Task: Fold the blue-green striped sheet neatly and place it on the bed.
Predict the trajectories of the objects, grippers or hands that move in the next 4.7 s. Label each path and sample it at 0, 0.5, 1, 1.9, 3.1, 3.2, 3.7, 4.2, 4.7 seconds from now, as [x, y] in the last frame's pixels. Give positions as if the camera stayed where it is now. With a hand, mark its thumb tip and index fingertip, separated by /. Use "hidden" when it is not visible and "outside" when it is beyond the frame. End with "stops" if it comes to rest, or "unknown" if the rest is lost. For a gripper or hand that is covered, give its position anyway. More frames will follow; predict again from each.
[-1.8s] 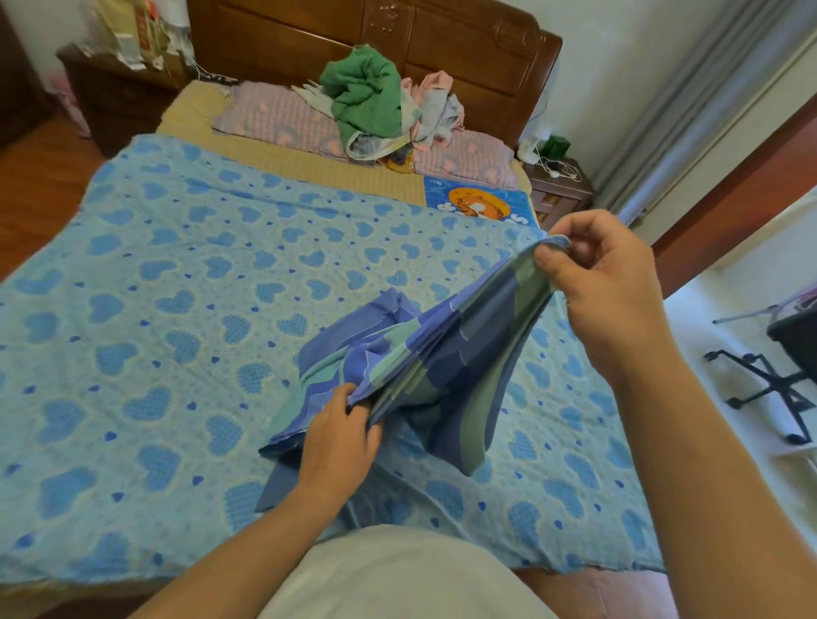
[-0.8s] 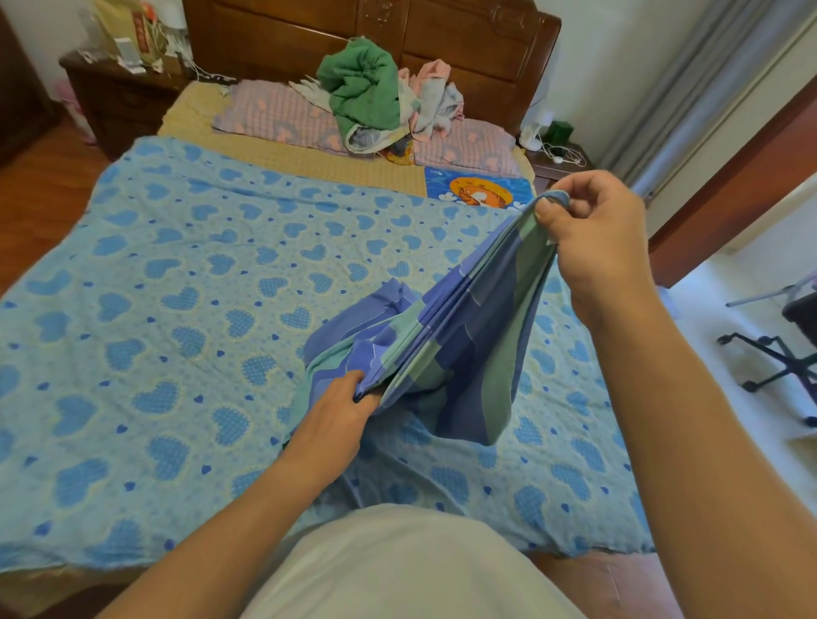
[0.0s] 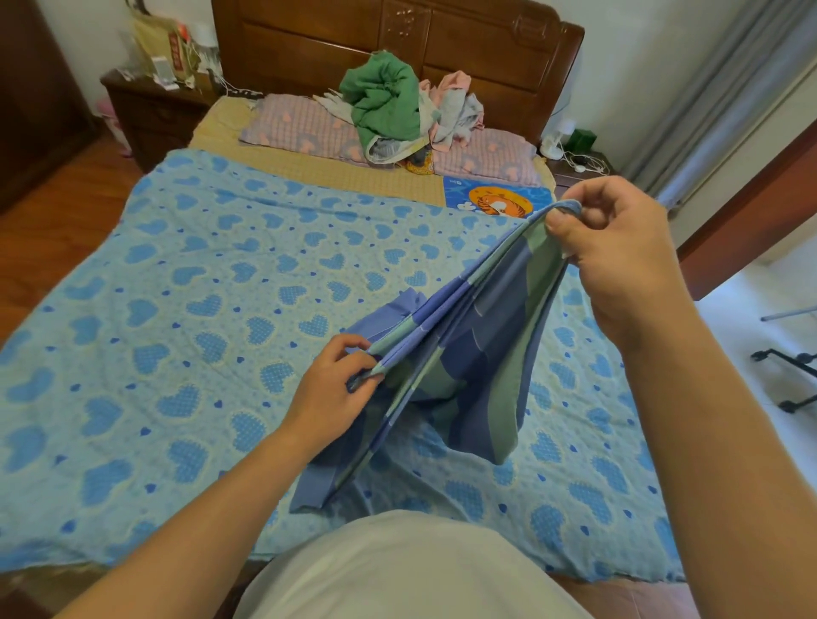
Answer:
blue-green striped sheet: [453, 345] [443, 343] [438, 346] [494, 328] [465, 395] [465, 388] [529, 373] [499, 353] [505, 353]
left hand: [376, 377]/[373, 373] [342, 390]/[344, 397] [360, 412]/[370, 411] [359, 380]/[365, 377] [433, 416]/[431, 402] [398, 431]/[394, 419] [416, 520]/[440, 496] [415, 399]/[418, 423] [444, 411]/[455, 423]
right hand: [549, 212]/[556, 201] [542, 210]/[550, 198] [516, 219]/[522, 208] [625, 180]/[639, 168] [495, 361]/[485, 365] [510, 339]/[490, 340] [627, 290]/[599, 275] [570, 248]/[545, 237] [593, 246]/[565, 239]

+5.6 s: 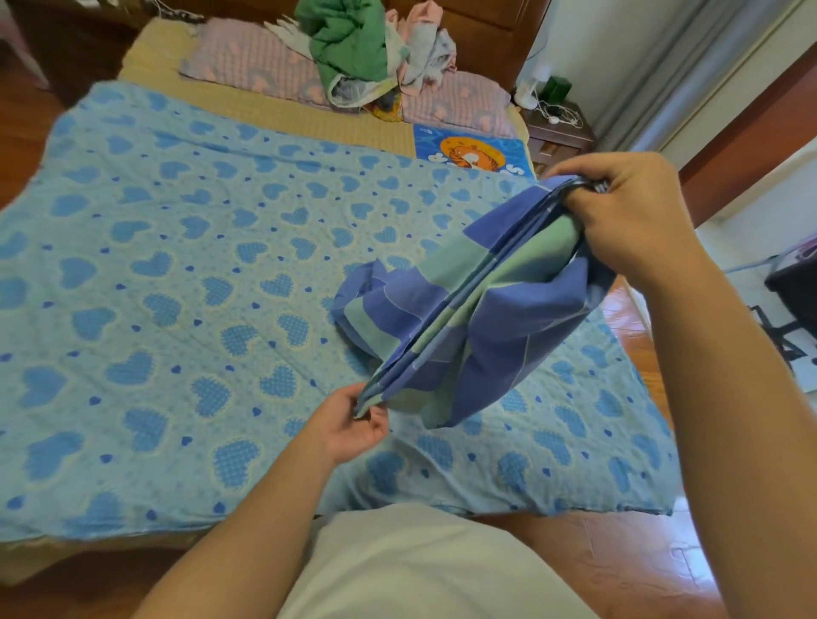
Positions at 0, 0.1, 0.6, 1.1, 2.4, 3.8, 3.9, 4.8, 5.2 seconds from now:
blue-green striped sheet: [475, 306] [479, 316] [372, 357] [336, 431] outside [282, 303] [290, 371] [324, 397] outside
left hand: [376, 393]/[386, 388] [338, 364]/[341, 355] [162, 359]/[160, 360] [89, 536]/[101, 512] unknown
right hand: [571, 189]/[542, 176] [593, 217]/[569, 207] [467, 440]/[473, 439] outside/[412, 610] outside [457, 419]/[452, 400] [426, 457]/[445, 465] [469, 488]/[484, 490] outside

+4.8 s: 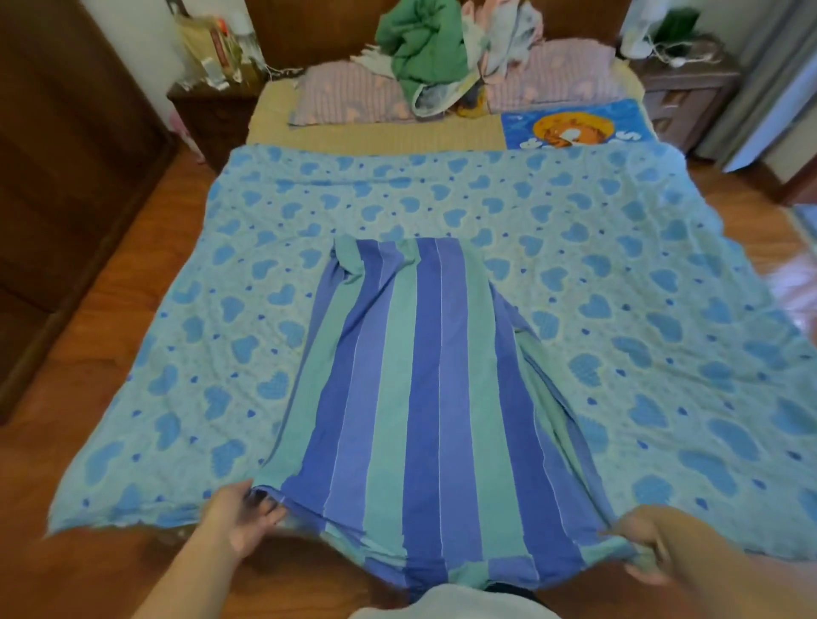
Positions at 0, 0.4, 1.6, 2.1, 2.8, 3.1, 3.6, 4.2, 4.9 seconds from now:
blue-green striped sheet: [428, 408] outside [434, 441] [452, 375] [405, 272] [418, 313] [422, 328] [438, 320] [491, 321]
left hand: [257, 489]/[270, 480] outside unknown
right hand: [593, 510]/[612, 512] outside [682, 591]/[674, 573] [641, 417]/[636, 408] [615, 316]/[624, 306] [578, 412]/[582, 405] [598, 439]/[604, 434] [564, 352]/[558, 355] [565, 356]/[569, 358]

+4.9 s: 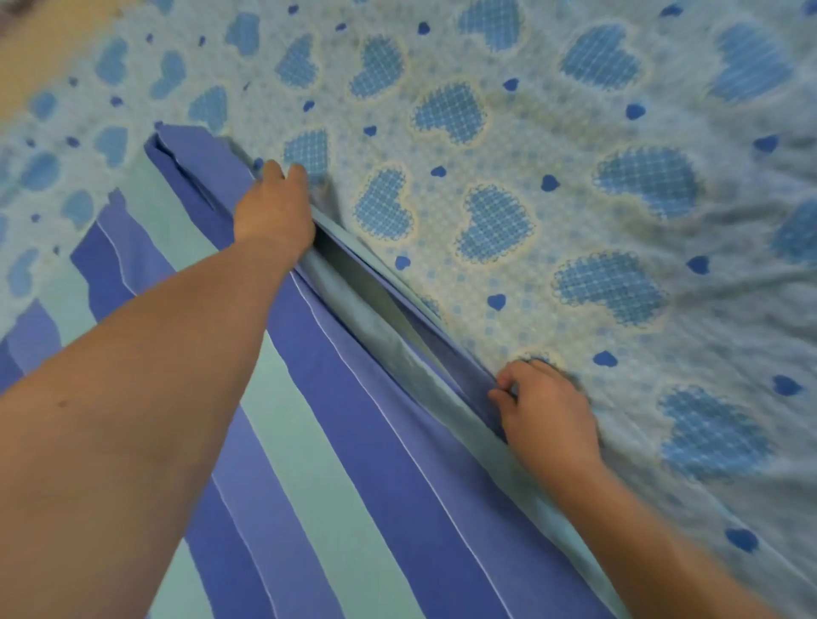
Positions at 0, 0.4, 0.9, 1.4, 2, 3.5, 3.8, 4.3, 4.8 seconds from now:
blue-green striped sheet: [306, 421] [277, 386] [270, 379] [231, 418] [285, 422] outside outside outside [217, 521]
left hand: [282, 212]/[290, 186] [251, 137]/[244, 128] [291, 203]/[291, 150] [369, 347]/[330, 347] [375, 248]/[381, 243] outside outside outside outside
right hand: [494, 388]/[503, 392] [496, 387]/[501, 391] [499, 397]/[491, 385] [473, 416]/[476, 408] [586, 492]/[594, 508] outside outside outside [546, 568]/[540, 548]

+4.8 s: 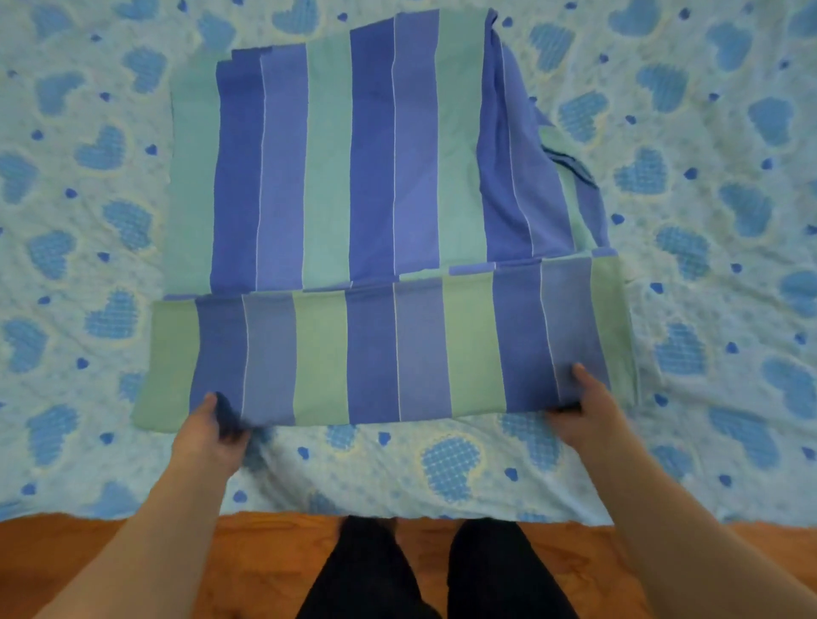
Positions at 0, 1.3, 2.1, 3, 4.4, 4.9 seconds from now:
blue-green striped sheet: [383, 236] [390, 287] [404, 251] [410, 238] [410, 235] [418, 216]
left hand: [218, 392]/[228, 390] [402, 241]/[411, 195] [400, 222]/[414, 187] [398, 217]/[416, 187] [399, 206]/[417, 192] [438, 126]/[427, 93]
right hand: [566, 361]/[555, 361] [582, 253]/[585, 209] [590, 160]/[596, 150] [654, 75]/[646, 99] [583, 106]/[588, 104] [493, 103]/[509, 73]

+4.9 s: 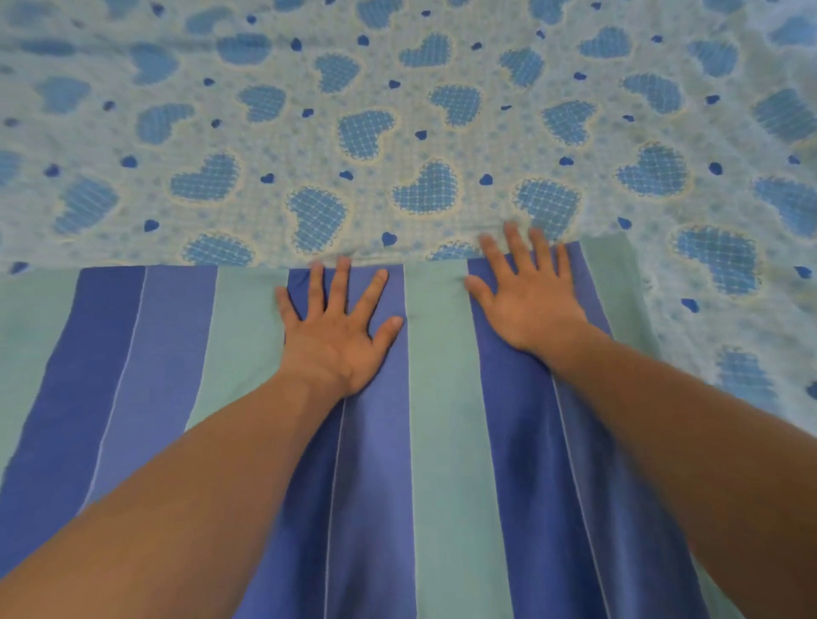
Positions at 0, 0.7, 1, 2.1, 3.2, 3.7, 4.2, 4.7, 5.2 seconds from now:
blue-green striped sheet: [370, 453] [324, 438] [342, 440] outside outside [301, 528] [319, 435] [313, 420] [296, 443]
left hand: [396, 316]/[378, 270] [235, 285]/[242, 246] [403, 331]/[398, 280] outside outside outside [36, 298]/[46, 291] [54, 286]/[57, 260] [217, 352]/[201, 307]
right hand: [475, 280]/[492, 239] [479, 234]/[507, 241] [415, 290]/[418, 255] [772, 582]/[782, 509] [595, 503]/[595, 467] [602, 316]/[593, 303] [554, 281]/[557, 263] [559, 272]/[567, 255] [388, 349]/[392, 300]

